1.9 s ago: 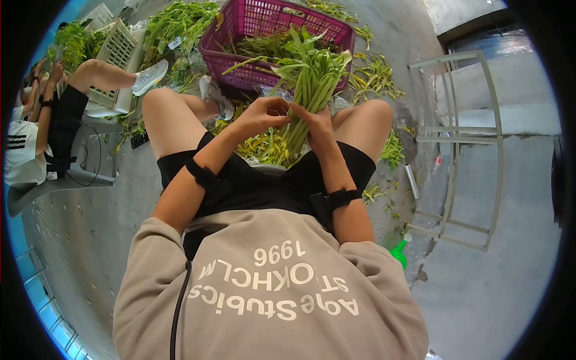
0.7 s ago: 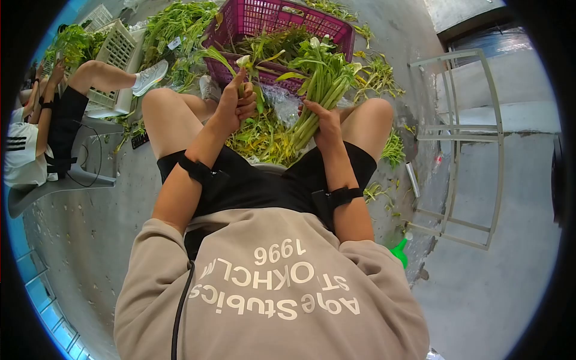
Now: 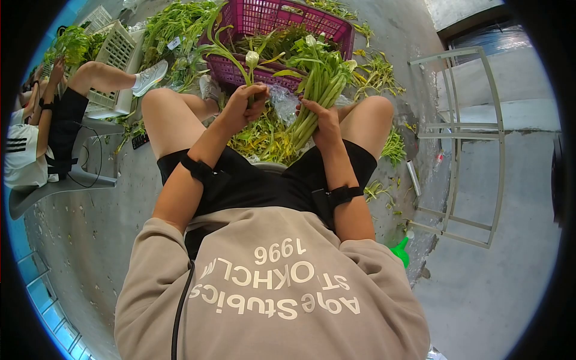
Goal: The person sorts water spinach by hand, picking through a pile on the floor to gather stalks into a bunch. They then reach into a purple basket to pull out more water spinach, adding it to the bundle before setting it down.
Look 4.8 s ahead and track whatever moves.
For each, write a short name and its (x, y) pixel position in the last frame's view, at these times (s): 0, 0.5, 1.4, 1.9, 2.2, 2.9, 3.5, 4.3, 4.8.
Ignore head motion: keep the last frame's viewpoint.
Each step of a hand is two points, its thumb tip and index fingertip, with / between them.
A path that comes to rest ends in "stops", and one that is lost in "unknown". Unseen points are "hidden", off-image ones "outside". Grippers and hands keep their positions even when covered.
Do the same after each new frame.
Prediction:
large bunch of water spinach: (321, 85) (322, 87) (322, 87) (320, 90) (319, 90) (330, 90) (321, 91) (331, 90) (336, 89)
small bunch of water spinach: (239, 70) (269, 72) (245, 71) (275, 77) (263, 81) (265, 76) (265, 83) (262, 75) (254, 76)
left hand: (263, 85)/(267, 96) (293, 116)/(287, 122) (267, 84)/(265, 109) (290, 113)/(287, 118) (286, 106)/(285, 113) (290, 120)/(287, 122) (288, 123)/(289, 123) (283, 111)/(279, 117) (282, 107)/(286, 109)
right hand: (305, 102)/(307, 95) (305, 100)/(306, 95) (310, 98)/(305, 93) (311, 98)/(304, 91) (309, 100)/(304, 92) (309, 96)/(317, 89) (303, 99)/(307, 91) (305, 97)/(317, 91) (307, 96)/(319, 91)

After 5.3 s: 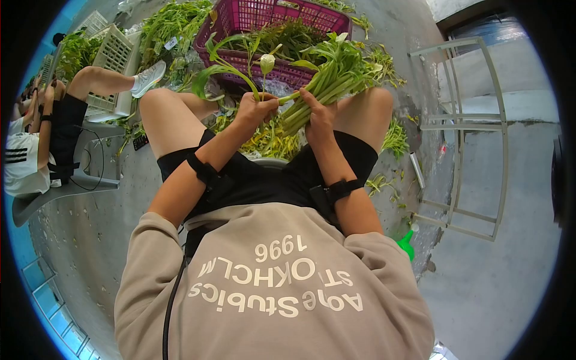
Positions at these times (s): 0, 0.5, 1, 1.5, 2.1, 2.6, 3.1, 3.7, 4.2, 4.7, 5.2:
large bunch of water spinach: (329, 83) (321, 89) (322, 86) (292, 81) (313, 80) (320, 83) (314, 81) (311, 81) (312, 81) (319, 83) (325, 84)
small bunch of water spinach: (247, 75) (249, 77) (253, 66) (247, 76) (245, 73) (231, 73) (235, 71) (247, 73) (266, 78) stops
left hand: (277, 101)/(280, 104) (282, 108)/(286, 109) (276, 94)/(278, 94) (279, 95)/(280, 90) (270, 87)/(271, 89) (240, 66)/(250, 82) (233, 64)/(255, 90) (267, 90)/(272, 83) (290, 112)/(286, 105) (284, 107)/(284, 107) (281, 106)/(284, 109)
right hand: (303, 90)/(314, 83) (306, 91)/(306, 87) (305, 90)/(309, 84) (272, 110)/(277, 90) (292, 96)/(301, 86) (301, 93)/(306, 87) (296, 94)/(301, 87) (295, 95)/(300, 88) (292, 97)/(299, 87) (297, 94)/(304, 87) (302, 92)/(311, 85)

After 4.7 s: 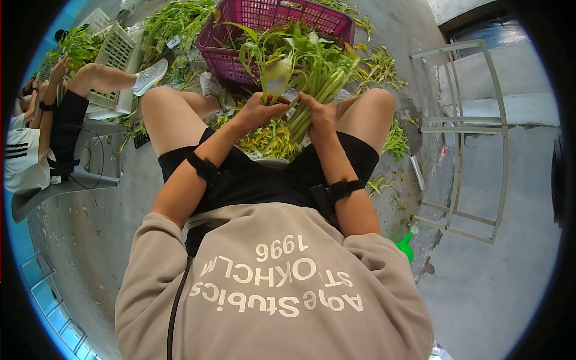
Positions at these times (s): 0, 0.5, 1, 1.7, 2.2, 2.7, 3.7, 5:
large bunch of water spinach: (322, 84) (328, 85) (327, 86) (320, 83) (303, 83) (324, 87) (330, 87) (335, 85)
small bunch of water spinach: (268, 76) (269, 77) (266, 76) (258, 73) (256, 76) (250, 78) (280, 82) (267, 77)
left hand: (287, 107)/(287, 107) (284, 106)/(287, 109) (282, 104)/(284, 105) (278, 94)/(280, 90) (281, 94)/(280, 93) (268, 82)/(270, 84) (286, 109)/(289, 110) (280, 95)/(279, 97)
right hand: (300, 95)/(307, 88) (305, 93)/(314, 86) (303, 93)/(312, 86) (303, 95)/(310, 85) (284, 104)/(288, 92) (308, 93)/(310, 89) (314, 90)/(320, 81) (321, 88)/(322, 82)

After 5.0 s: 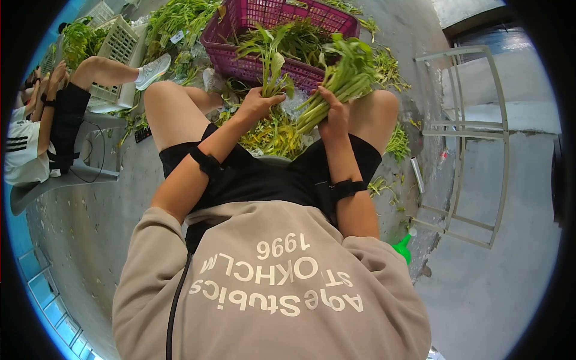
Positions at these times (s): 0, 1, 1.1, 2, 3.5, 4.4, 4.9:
large bunch of water spinach: (339, 85) (307, 84) (306, 83) (314, 85) (313, 83) (312, 83) (308, 85)
small bunch of water spinach: (271, 75) (269, 72) (266, 70) (258, 72) (270, 73) stops
left hand: (284, 94)/(282, 96) (281, 95)/(284, 95) (279, 93)/(283, 92) (267, 88)/(273, 92) (286, 94)/(284, 94) stops
right hand: (325, 88)/(327, 82) (290, 104)/(292, 92) (289, 105)/(290, 92) (299, 97)/(300, 91) (293, 96)/(296, 90) stops

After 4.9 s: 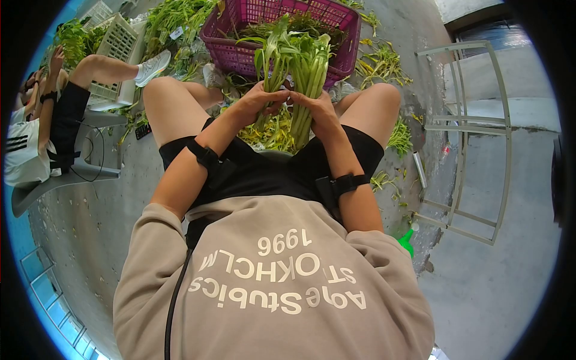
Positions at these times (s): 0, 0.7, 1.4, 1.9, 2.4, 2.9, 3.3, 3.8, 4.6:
large bunch of water spinach: (310, 78) (305, 80) (312, 80) (318, 81) (309, 75) (312, 69) (311, 75) (309, 77) (283, 82)
small bunch of water spinach: (274, 70) (273, 70) (277, 69) (277, 61) (264, 64) (274, 63) (275, 71) (229, 57) (161, 54)
left hand: (287, 90)/(290, 94) (290, 91)/(292, 92) (293, 95)/(290, 98) (295, 80)/(290, 90) (283, 79)/(283, 85) (292, 100)/(286, 96) (287, 103)/(286, 99) (245, 71)/(250, 64) (151, 65)/(156, 54)
right hand: (293, 92)/(294, 84) (293, 93)/(289, 86) (300, 87)/(297, 85) (303, 90)/(301, 89) (295, 81)/(294, 80) (299, 79)/(296, 77) (306, 76)/(301, 76) (296, 84)/(296, 83) (275, 107)/(278, 101)

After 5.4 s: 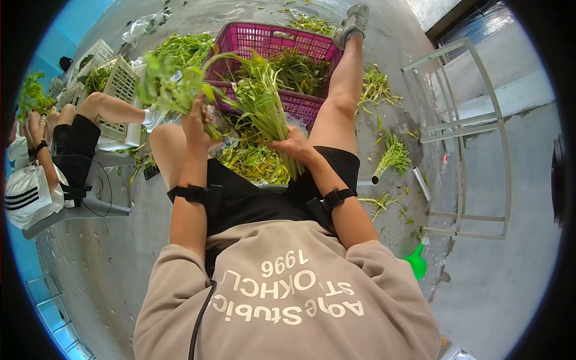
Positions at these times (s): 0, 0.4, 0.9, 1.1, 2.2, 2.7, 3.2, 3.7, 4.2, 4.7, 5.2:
large bunch of water spinach: (268, 110) (303, 112) (310, 105) (317, 105) (315, 103) (315, 105) (315, 102) (308, 98) (325, 101) (305, 105) (282, 114)
small bunch of water spinach: (184, 94) (192, 96) (261, 103) (250, 106) (251, 109) (253, 109) (252, 111) (248, 119) (249, 111) (247, 108) (256, 114)
left hand: (201, 96)/(204, 95) (213, 99)/(214, 102) (278, 134)/(276, 135) (262, 122)/(267, 126) (267, 126)/(267, 125) (266, 129)/(269, 127) (266, 126)/(267, 126) (257, 122)/(256, 126) (260, 134)/(260, 134) (263, 118)/(264, 121) (276, 124)/(274, 124)
right hand: (268, 144)/(268, 133) (284, 120)/(286, 119) (291, 116)/(293, 110) (304, 111)/(306, 105) (301, 112)/(301, 109) (301, 112)/(302, 103) (297, 115)/(301, 102) (287, 120)/(294, 105) (315, 107)/(319, 94) (288, 121)/(291, 115) (263, 139)/(263, 130)

